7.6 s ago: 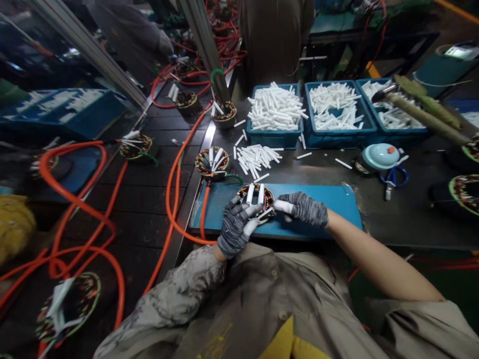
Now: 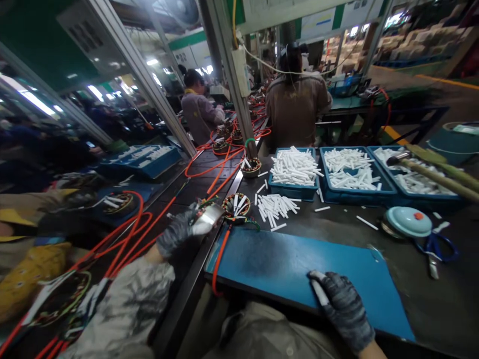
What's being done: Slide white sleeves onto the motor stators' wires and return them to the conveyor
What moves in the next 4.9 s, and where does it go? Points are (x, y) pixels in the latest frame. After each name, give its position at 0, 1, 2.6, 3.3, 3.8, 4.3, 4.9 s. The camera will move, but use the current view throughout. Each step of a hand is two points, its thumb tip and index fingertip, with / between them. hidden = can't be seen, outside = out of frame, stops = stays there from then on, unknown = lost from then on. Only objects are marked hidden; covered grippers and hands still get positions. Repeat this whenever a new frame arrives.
copper-wound motor stator with orange cable: hidden (274, 259) (291, 269) (296, 270) (290, 273) stops
right hand: (318, 282)/(312, 273) (279, 273)/(273, 263) (294, 267)/(290, 258) (316, 263)/(311, 250) (321, 286)/(310, 275) (298, 282)/(285, 262) (300, 274)/(298, 262)

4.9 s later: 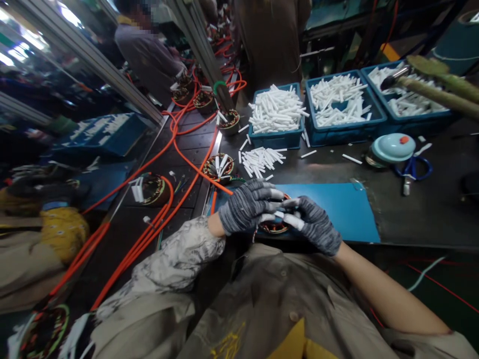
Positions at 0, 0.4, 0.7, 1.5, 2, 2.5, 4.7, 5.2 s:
copper-wound motor stator with orange cable: (274, 213) (274, 211) (266, 201) (271, 199) (272, 200) (271, 200) (132, 201) (132, 201)
left hand: (280, 219)/(280, 214) (252, 221)/(265, 198) (249, 222)/(261, 206) (274, 221)/(274, 202) (274, 225)/(280, 206) (274, 223)/(280, 207) (232, 183)/(219, 164) (228, 178)/(215, 157)
right hand: (284, 215)/(283, 205) (285, 238)/(279, 237) (294, 202)/(288, 200) (320, 215)/(313, 209) (297, 219)/(292, 220) (286, 219)/(286, 218) unknown

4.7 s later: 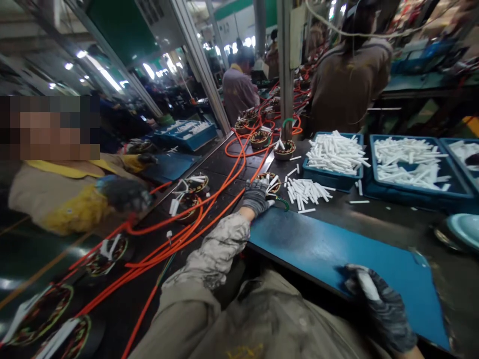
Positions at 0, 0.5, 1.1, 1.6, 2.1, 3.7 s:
handful of white sleeves: hidden hidden (385, 174) (394, 171) (438, 165) (381, 230)
left hand: (273, 201)/(268, 181) (269, 195)/(265, 174) (271, 187)/(267, 169) (272, 187)/(268, 168) (273, 187)/(268, 168) (256, 164)/(251, 153)

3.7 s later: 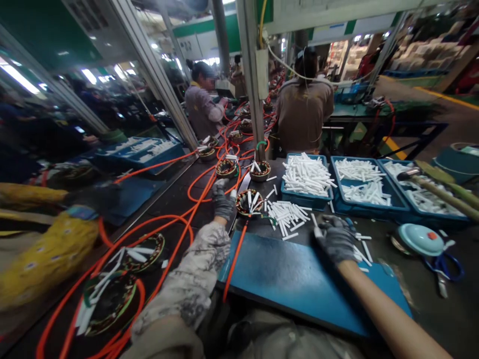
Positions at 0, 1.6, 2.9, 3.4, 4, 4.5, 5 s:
copper-wound motor stator with orange cable: (227, 168) (249, 257) (295, 266) (295, 268) (298, 268) (300, 265) (302, 267)
handful of white sleeves: (358, 249) (351, 240) stops
left hand: (233, 191)/(227, 179) (268, 284)/(266, 251) (282, 258)/(283, 241) (293, 263)/(287, 263) (311, 275)/(299, 268) (310, 255)/(306, 234) (299, 268)/(305, 259)
right hand: (317, 228)/(318, 228) (287, 287)/(282, 268) (323, 263)/(312, 246) (307, 278)/(296, 273) (311, 273)/(308, 248) (326, 270)/(318, 261) (319, 281)/(302, 264)

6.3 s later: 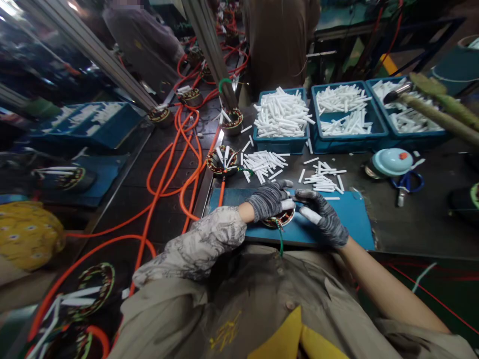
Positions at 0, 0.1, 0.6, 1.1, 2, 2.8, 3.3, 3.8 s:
copper-wound motor stator with orange cable: (277, 208) (276, 204) (274, 200) (268, 207) (263, 197) (264, 199) (264, 201) (159, 230)
left hand: (294, 205)/(291, 200) (288, 195)/(286, 187) (263, 224)/(273, 197) (272, 223)/(275, 201) (266, 213)/(272, 207) (269, 214)/(274, 211) (274, 222)/(275, 206) (172, 230)/(156, 223)
right hand: (300, 208)/(299, 196) (304, 208)/(303, 196) (283, 230)/(287, 227) (285, 226)/(288, 230) (297, 208)/(292, 204) (278, 208)/(277, 213) (301, 209)/(297, 207) (299, 209)/(297, 209)

